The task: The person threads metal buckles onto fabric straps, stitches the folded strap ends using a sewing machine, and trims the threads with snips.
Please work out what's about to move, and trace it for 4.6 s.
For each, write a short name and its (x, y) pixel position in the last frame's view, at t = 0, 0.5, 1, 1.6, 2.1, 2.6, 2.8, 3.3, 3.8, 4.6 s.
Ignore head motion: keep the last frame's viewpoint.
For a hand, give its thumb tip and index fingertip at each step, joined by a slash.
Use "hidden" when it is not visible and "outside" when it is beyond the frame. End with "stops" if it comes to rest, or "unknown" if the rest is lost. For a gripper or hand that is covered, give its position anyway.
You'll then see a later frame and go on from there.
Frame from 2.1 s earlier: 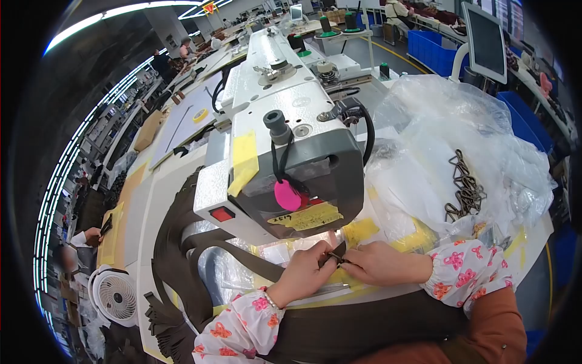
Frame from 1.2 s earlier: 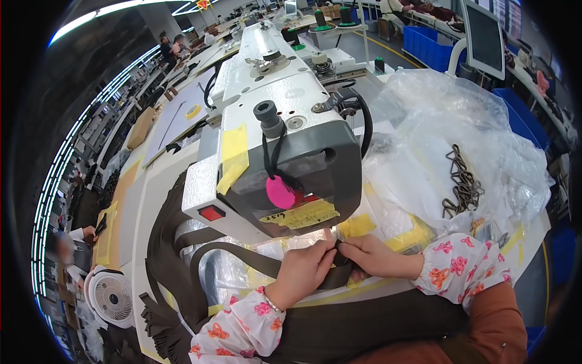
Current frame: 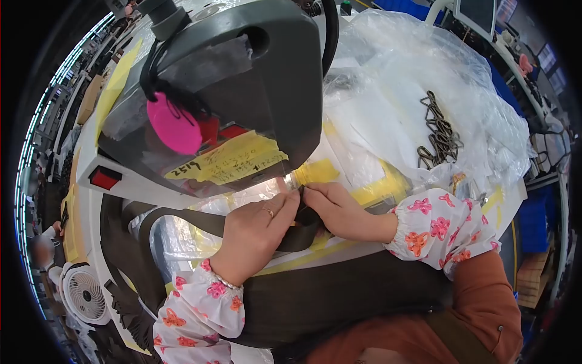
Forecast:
dark olive webbing strap: (200, 219) (204, 218) (203, 219) (226, 211) (244, 210) (242, 209) (238, 211) (210, 215) (198, 207) (197, 209)
bronze metal snap hook: hidden (297, 214) (296, 219) (334, 230) (320, 179) (309, 181) (304, 179) (289, 173) stops
left hand: (285, 215)/(293, 195) (292, 206)/(286, 206) (283, 210)/(282, 205) (276, 215)/(281, 195) (274, 200)/(289, 186) (275, 211)/(282, 192) (278, 209)/(284, 191) (272, 221)/(282, 201) (265, 208)/(279, 191) (263, 204)/(275, 191)
right hand: (302, 188)/(296, 209) (298, 200)/(296, 202) (299, 202)/(297, 205) (298, 189)/(292, 206) (308, 193)/(298, 167) (304, 193)/(293, 171) (302, 192)/(292, 173) (304, 204)/(292, 191) (307, 202)/(295, 191) (308, 198)/(296, 189)

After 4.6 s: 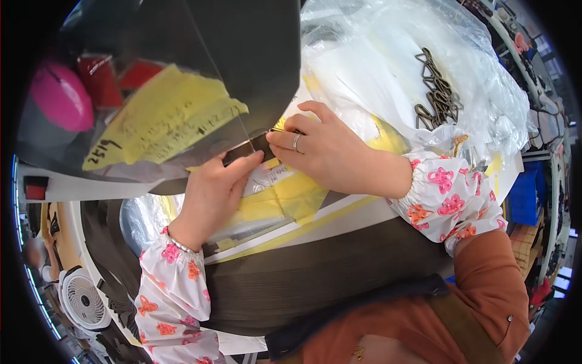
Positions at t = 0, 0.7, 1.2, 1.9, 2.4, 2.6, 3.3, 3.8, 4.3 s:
dark olive webbing strap: (171, 187) (256, 144) (258, 138) (257, 145) (257, 151) (259, 150) hidden hidden (178, 206)
bronze metal snap hook: (276, 130) hidden hidden hidden hidden hidden hidden hidden (281, 149)
left hand: (246, 171)/(260, 155) (244, 166)/(255, 148) (232, 156)/(242, 140) (229, 160)/(234, 145) (243, 176)/(247, 170) (244, 175)/(249, 168) (224, 159)/(237, 142) (161, 169)/(163, 158) (182, 198)/(179, 194)
right hand: (298, 160)/(284, 150) (299, 154)/(288, 148) (291, 136)/(281, 134) (295, 136)/(277, 128) (293, 159)/(283, 154) (294, 158)/(284, 153) (291, 140)/(273, 134) (286, 139)/(277, 135) (300, 160)/(289, 152)

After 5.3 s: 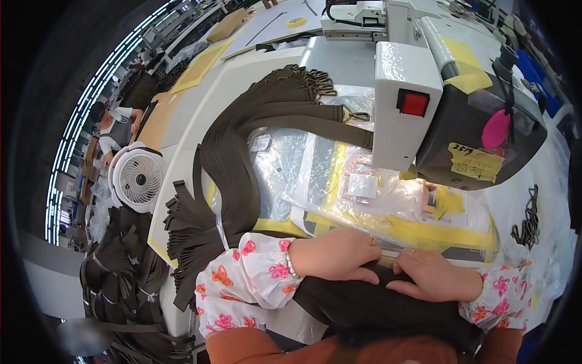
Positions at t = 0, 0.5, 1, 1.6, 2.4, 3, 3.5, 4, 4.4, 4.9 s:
dark olive webbing strap: (382, 271) (381, 249) (393, 199) (362, 182) (323, 186) (320, 179) (321, 189) (321, 185) (333, 187) (359, 191)
bronze metal snap hook: (534, 192) (534, 192) (534, 192) (532, 194) (539, 171) (446, 215) (440, 229) (446, 221) (437, 250) (457, 241)
left hand: (372, 281)/(365, 261) (376, 245)/(353, 236) (440, 289)/(472, 245) (416, 238)/(437, 231) (428, 255)/(424, 248) (429, 217)/(425, 211) (425, 225)/(430, 203) (431, 229)/(426, 216) (436, 234)/(427, 223) (428, 219)/(433, 211)
right hand: (389, 290)/(398, 272) (419, 276)/(424, 266) (416, 259)/(406, 263) (534, 199)/(533, 199) (547, 175)/(549, 174) (437, 228)/(435, 218) (429, 232)/(439, 200) (438, 228)/(449, 216) (444, 215)/(431, 228) (440, 219)/(432, 236)

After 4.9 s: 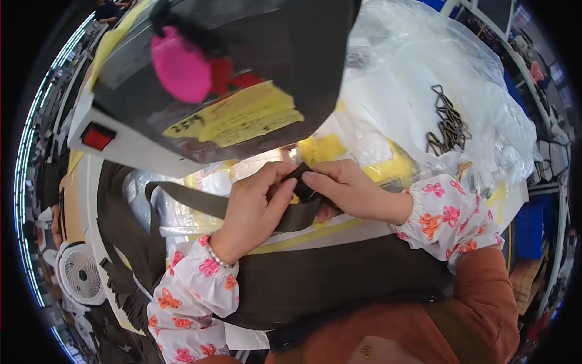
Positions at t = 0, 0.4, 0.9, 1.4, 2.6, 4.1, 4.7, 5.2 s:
dark olive webbing strap: (195, 199) (208, 203) (204, 199) (204, 198) (235, 170) (214, 164) (202, 172) (286, 151)
bronze metal snap hook: (320, 200) (316, 195) (311, 188) (310, 186) (340, 149) (312, 139) hidden hidden
left hand: (290, 183)/(293, 171) (299, 193)/(305, 173) (295, 177)/(293, 186) (293, 182)/(290, 183) (283, 173)/(295, 156) (278, 175)/(289, 158) (276, 176)/(289, 161) (273, 166)/(287, 154)
right hand: (305, 176)/(310, 196) (308, 164)/(307, 185) (306, 175)/(311, 182) (304, 176)/(310, 178) (309, 166)/(310, 140) (315, 172)/(304, 157) (318, 169)/(306, 156) (317, 167)/(311, 158)

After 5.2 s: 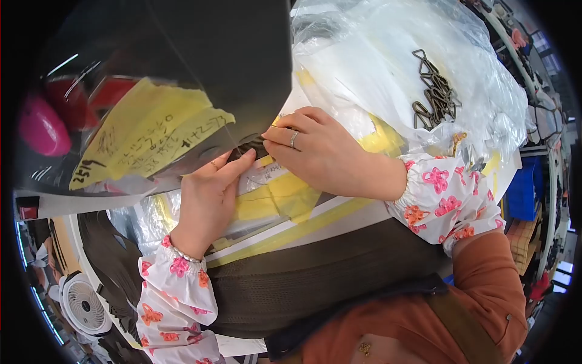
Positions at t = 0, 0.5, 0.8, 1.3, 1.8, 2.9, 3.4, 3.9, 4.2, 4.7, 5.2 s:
dark olive webbing strap: (250, 147) (252, 143) (253, 145) (254, 147) (255, 150) hidden (143, 209) (123, 197) (99, 209) stops
bronze metal snap hook: hidden hidden hidden hidden hidden hidden (272, 146) (208, 166) (172, 179) hidden hidden
dark olive webbing strap: hidden hidden hidden hidden hidden hidden hidden hidden hidden (258, 247) (181, 237)
left hand: (239, 168)/(252, 152) (230, 159)/(243, 142) (220, 159)/(224, 147) (222, 156)/(230, 142) (238, 176)/(245, 167) (189, 163)/(192, 149) (127, 209)/(126, 208) (91, 206)/(86, 207) (233, 279)/(224, 256) (232, 249)/(227, 247) (308, 238)/(304, 203)
right hand: (289, 161)/(281, 151) (286, 144)/(272, 135) (288, 137)/(269, 130) (285, 137)/(269, 127) (291, 158)/(274, 152) (284, 142)/(266, 134) (291, 151)/(288, 143) (183, 211)/(175, 208) (289, 290)/(269, 257) (301, 256)/(294, 237) (320, 237)/(322, 232)

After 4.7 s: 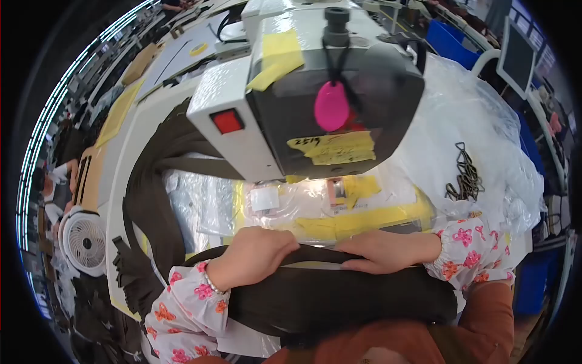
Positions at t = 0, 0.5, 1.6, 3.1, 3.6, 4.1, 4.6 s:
dark olive webbing strap: (314, 253) (276, 216) (239, 202) (249, 208) (244, 205) (246, 207) (254, 201)
bronze metal snap hook: (461, 150) (461, 150) (353, 193) (347, 212) (354, 228) (352, 227) (349, 222)
left hand: (293, 248)/(287, 247) (354, 255)/(357, 232) (326, 204)/(318, 205) (346, 215)/(341, 204) (336, 207)/(332, 200) (332, 210)/(341, 194) (342, 208)/(342, 193)
right hand: (344, 268)/(341, 255) (368, 250)/(367, 251) (356, 204)/(358, 199) (352, 199)/(350, 213) (351, 202)/(345, 217) (352, 202)/(345, 220) (354, 193)/(347, 207)

